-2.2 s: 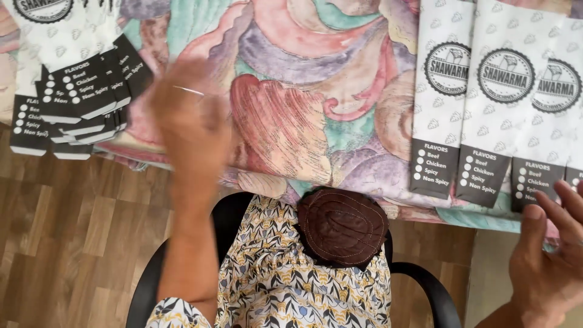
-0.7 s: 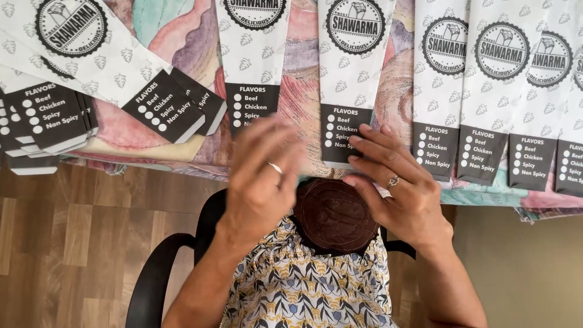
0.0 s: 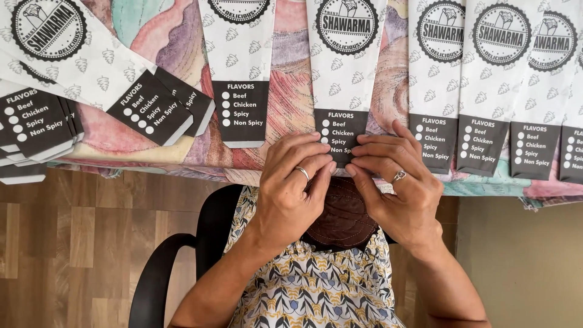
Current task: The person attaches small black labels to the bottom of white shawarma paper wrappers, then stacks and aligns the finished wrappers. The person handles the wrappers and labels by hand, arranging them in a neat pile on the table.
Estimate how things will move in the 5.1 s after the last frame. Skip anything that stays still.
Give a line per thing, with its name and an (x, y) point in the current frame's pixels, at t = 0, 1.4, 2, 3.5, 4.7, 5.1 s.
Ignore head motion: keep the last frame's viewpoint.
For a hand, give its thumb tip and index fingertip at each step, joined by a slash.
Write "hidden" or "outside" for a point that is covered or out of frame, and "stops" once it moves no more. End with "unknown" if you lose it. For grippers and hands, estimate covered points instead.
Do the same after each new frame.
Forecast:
white shawarma wrapper with black end: (344, 73) (398, 77) stops
white shawarma wrapper with black end: (240, 53) (240, 53) (243, 45) (341, 75) (332, 77) (330, 76)
white shawarma wrapper with black end: (89, 60) (89, 60) (89, 60) (89, 60) (250, 57) (250, 57)
white shawarma wrapper with black end: (180, 94) (180, 94) (180, 94) (180, 94) (272, 103) (275, 104)
left hand: (334, 161)/(332, 157) (374, 163)/(394, 145) (255, 149)/(262, 102) (330, 157)/(328, 153) (251, 132)/(249, 106) (256, 121)/(216, 88)
right hand: (348, 163)/(353, 166) (437, 167)/(435, 162) (389, 169)/(390, 161) (346, 161)/(352, 164) (354, 167)/(344, 167) (286, 182)/(282, 165)

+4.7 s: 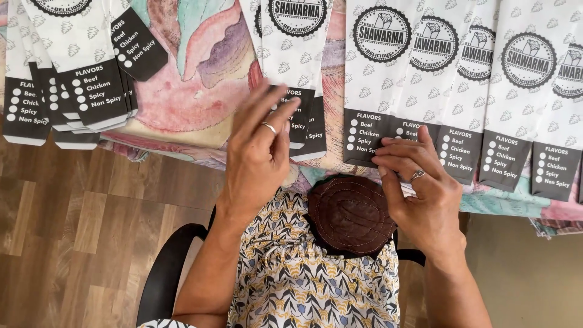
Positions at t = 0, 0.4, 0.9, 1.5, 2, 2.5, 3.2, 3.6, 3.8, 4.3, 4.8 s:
white shawarma wrapper with black end: (294, 56) (293, 57) (227, 32) (224, 58) (230, 61) stops
white shawarma wrapper with black end: (310, 100) (313, 100) (293, 75) (310, 67) (312, 65) (328, 72) stops
left hand: (287, 125)/(292, 98) (293, 115)/(262, 80) (170, 53)/(150, 24) (208, 110)/(206, 74) (321, 141)/(316, 113) (327, 147)/(332, 121) (319, 162)/(319, 148) (320, 148)/(316, 148) (320, 148)/(310, 149) (332, 151)/(313, 139) (234, 141)/(237, 91)
right hand: (383, 165)/(374, 164) (318, 172)/(318, 154) (313, 168)/(311, 153) (309, 164)/(314, 149) (373, 166)/(373, 151) (366, 164)/(366, 152) (328, 166)/(335, 159) (332, 154)/(336, 158) (332, 154)/(337, 158) (336, 152)/(340, 156) (341, 156)/(320, 147)

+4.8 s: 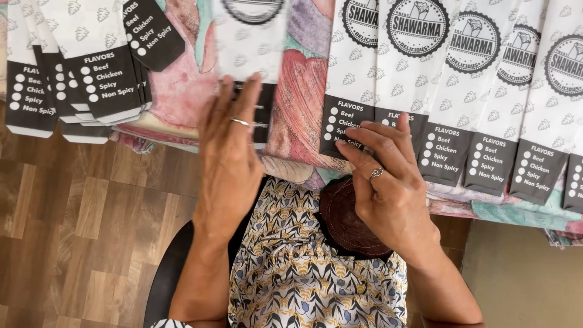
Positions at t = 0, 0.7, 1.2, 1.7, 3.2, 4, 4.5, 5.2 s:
white shawarma wrapper with black end: (248, 50) (309, 56) (308, 55) (306, 55) (304, 50) stops
white shawarma wrapper with black end: hidden hidden hidden hidden hidden (209, 30) (199, 21) (263, 45)
white shawarma wrapper with black end: hidden hidden hidden hidden hidden (172, 17) (162, 13) (225, 25)
left hand: (245, 136)/(253, 82) (288, 151)/(279, 128) (282, 150)/(279, 142) (285, 143)/(281, 140) (94, 43)/(92, 47) (208, 54)/(204, 59) (178, 42)/(174, 51) (259, 65)/(235, 42)
right hand: (361, 157)/(339, 147) (341, 161)/(321, 147) (292, 157)/(300, 152) (297, 149)/(301, 149) (304, 149)/(299, 152) (301, 151)/(296, 151) (201, 54)/(222, 34) (281, 81)/(275, 53)

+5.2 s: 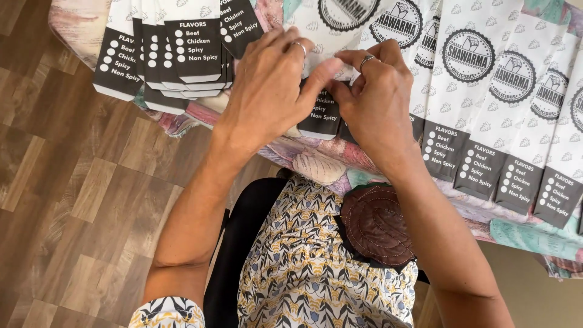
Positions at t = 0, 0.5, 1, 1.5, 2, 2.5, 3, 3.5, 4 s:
white shawarma wrapper with black end: (333, 50) (324, 52) (320, 53) (325, 45) (330, 47) (340, 45) (340, 44) (337, 46) (335, 48)
white shawarma wrapper with black end: (314, 27) (292, 42) (282, 35) (275, 26) stops
white shawarma wrapper with black end: (240, 20) (201, 19) (166, 35) stops
left hand: (332, 66)/(307, 44) (255, 55)/(229, 2) (279, 97)/(291, 74) (309, 127)/(305, 109) (310, 136)/(312, 123) (311, 136)/(312, 117) (307, 133)/(309, 121) (307, 120)/(304, 120) (301, 115)/(309, 104)
right hand: (341, 84)/(341, 59) (292, 114)/(298, 80) (356, 92)/(352, 79) (324, 126)/(327, 109) (349, 144)/(352, 129) (369, 148)/(378, 132) (327, 143)/(336, 126) (317, 128)/(321, 131) (323, 128)/(321, 125)

